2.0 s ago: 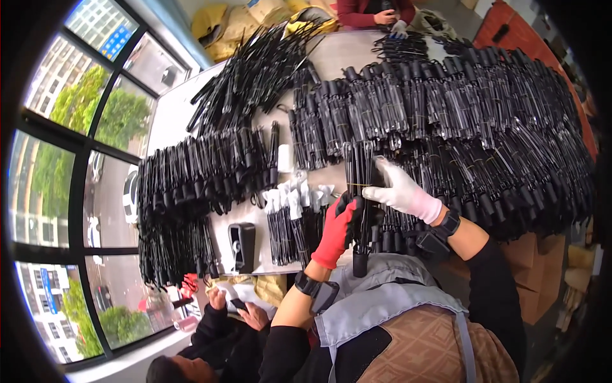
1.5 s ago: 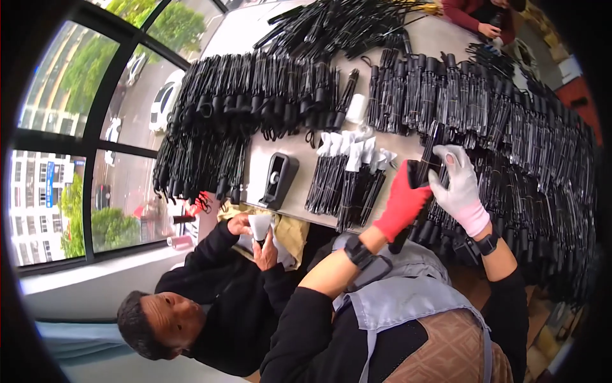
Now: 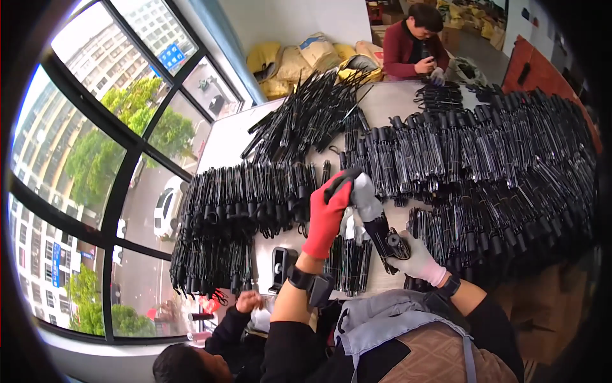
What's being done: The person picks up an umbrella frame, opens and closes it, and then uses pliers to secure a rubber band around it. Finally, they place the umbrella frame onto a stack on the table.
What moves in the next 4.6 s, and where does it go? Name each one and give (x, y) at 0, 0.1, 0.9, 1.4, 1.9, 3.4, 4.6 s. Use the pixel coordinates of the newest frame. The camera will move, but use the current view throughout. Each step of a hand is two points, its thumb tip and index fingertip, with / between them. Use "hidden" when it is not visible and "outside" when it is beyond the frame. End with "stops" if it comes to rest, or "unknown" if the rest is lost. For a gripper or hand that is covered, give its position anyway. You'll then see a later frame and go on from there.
black folding umbrella frame: (398, 247) (406, 242) (427, 230) (425, 229) (424, 230) (400, 248) (388, 240)
umbrella frame with white sleeve: (371, 215) (393, 205) (369, 100) (334, 80) (328, 97) hidden hidden
left hand: (349, 188)/(353, 178) (373, 178)/(376, 165) (375, 46)/(349, 46) (336, 33)/(316, 34) (309, 29)/(289, 36) (400, 255)/(381, 236) (392, 248)/(387, 237)
right hand: (389, 261)/(392, 241) (396, 256)/(402, 239) (416, 242)/(422, 232) (420, 247)/(427, 240) (419, 243)/(424, 237) (407, 230)/(397, 240) (393, 227)/(392, 200)

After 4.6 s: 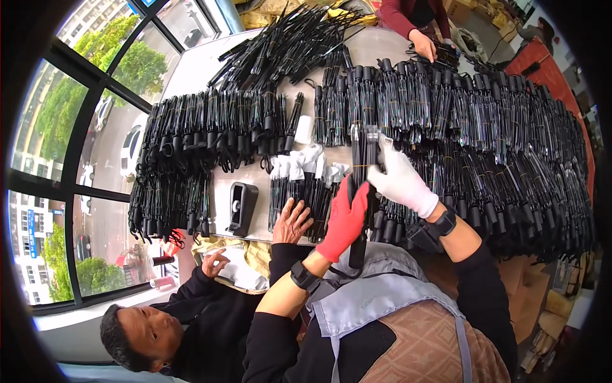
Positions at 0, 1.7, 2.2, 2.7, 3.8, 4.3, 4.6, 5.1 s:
black folding umbrella frame: (362, 187) (343, 238) (376, 202) (407, 147) (394, 24) outside (353, 68) (420, 119)
left hand: (365, 197)/(361, 183) (344, 250)/(340, 234) (365, 191)/(384, 159) (402, 125)/(412, 108) (426, 75)/(386, 46) (388, 110)/(391, 110) (209, 57)/(240, 37) (418, 60)/(431, 74)
right hand: (370, 173)/(373, 143) (396, 247)/(385, 239) (392, 243)/(365, 253) (425, 207)/(432, 184) (398, 125)/(403, 100) (388, 159)/(381, 147) (439, 227)/(429, 222) (441, 180)/(425, 177)

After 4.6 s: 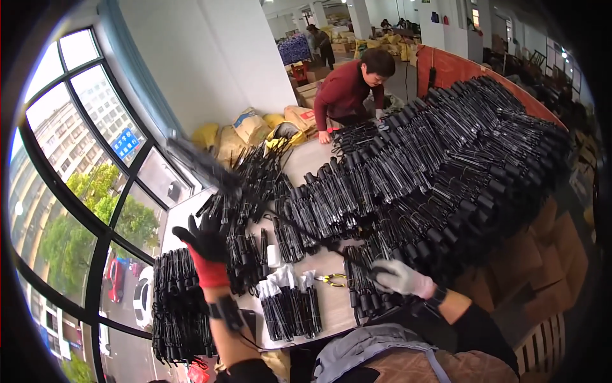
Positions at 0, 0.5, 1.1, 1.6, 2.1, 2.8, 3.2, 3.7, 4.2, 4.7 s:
black folding umbrella frame: (263, 206) (305, 219) (244, 201) (246, 182) (256, 229) (277, 254) (277, 274) (283, 308) (273, 308) (203, 320)
left hand: (185, 225)/(198, 208) (282, 187)/(298, 188) (265, 216)/(280, 214) (249, 239)/(243, 229) (212, 198)/(228, 187) (291, 259)/(289, 254) (292, 280)/(284, 273) (276, 297)/(280, 294) (270, 301)/(272, 296) (210, 331)/(200, 328)
right hand: (375, 277)/(368, 278) (348, 246)/(342, 250) (299, 251)/(295, 236) (338, 250)/(337, 259) (371, 275)/(369, 266) (302, 243)/(289, 231) (283, 263)/(291, 262) (295, 312)/(306, 318) (291, 315)/(298, 318) (359, 315)/(364, 315)

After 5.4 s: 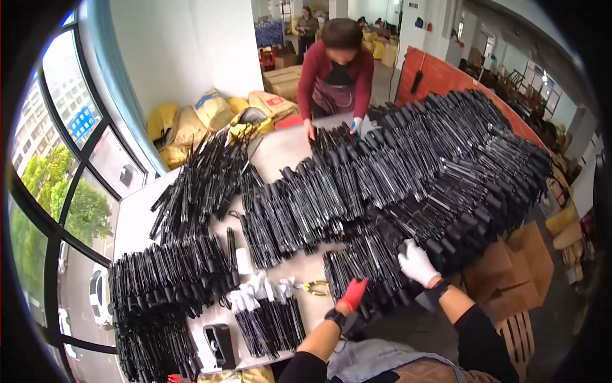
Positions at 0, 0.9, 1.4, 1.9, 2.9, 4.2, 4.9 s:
black folding umbrella frame: (394, 239) (342, 266) (338, 279) (319, 306) (284, 235) (188, 117) (247, 272)
left hand: (368, 279)/(363, 276) (357, 281)/(343, 267) (346, 284)/(338, 274) (322, 318)/(306, 302) (275, 233)/(297, 221) (279, 217)/(291, 205) (152, 202)/(164, 212)
right hand: (401, 258)/(406, 244) (349, 268)/(349, 257) (349, 272)/(344, 254) (333, 310)/(334, 310) (334, 283)/(328, 280) (301, 258)/(290, 243) (363, 292)/(348, 299)

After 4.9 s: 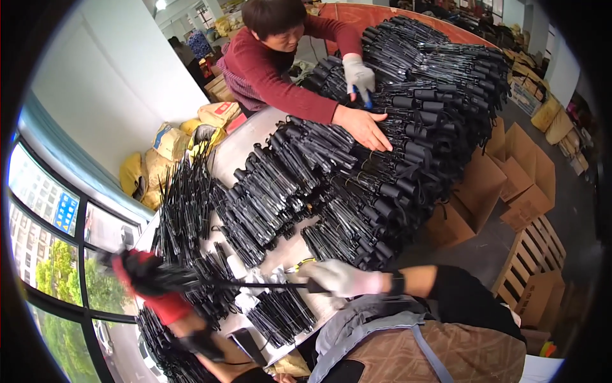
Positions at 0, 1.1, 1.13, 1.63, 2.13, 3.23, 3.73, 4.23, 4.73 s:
black folding umbrella frame: (196, 281) (138, 244) (142, 237) (179, 299) (196, 290) (210, 342) hidden hidden hidden
black folding umbrella frame: hidden hidden hidden hidden hidden hidden (293, 156) (243, 203) (272, 255)
left hand: (124, 256)/(134, 259) (188, 259)/(198, 252) (185, 269)/(191, 259) (115, 287)/(125, 264) (186, 278)/(192, 266) (220, 354)/(206, 348) (237, 317)/(229, 315) (256, 235)/(234, 221) (255, 249)/(260, 240)
right hand: (307, 269)/(303, 278) (232, 258)/(235, 263) (238, 256)/(243, 263) (302, 266)/(298, 261) (241, 250)/(228, 245) (295, 261)/(296, 262) (295, 173)/(303, 166) (269, 205)/(272, 199) (246, 225)/(230, 210)

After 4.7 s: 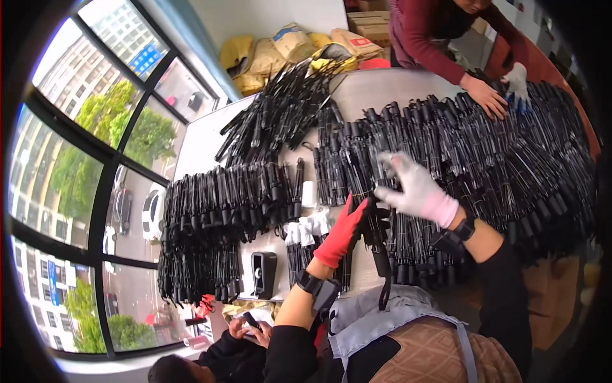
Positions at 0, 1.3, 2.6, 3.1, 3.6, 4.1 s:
black folding umbrella frame: (375, 220) (341, 239) (260, 214) (249, 134) (165, 119) (252, 215)
left hand: (365, 206)/(370, 197) (354, 252)/(334, 233) (269, 216)/(286, 196) (280, 156)/(275, 137) (303, 185)/(289, 175) (175, 185)/(198, 167)
right hand: (385, 183)/(382, 157) (354, 249)/(358, 249) (317, 248)/(318, 251) (315, 183)/(303, 170) (311, 212)/(310, 202) (403, 250)/(394, 256)

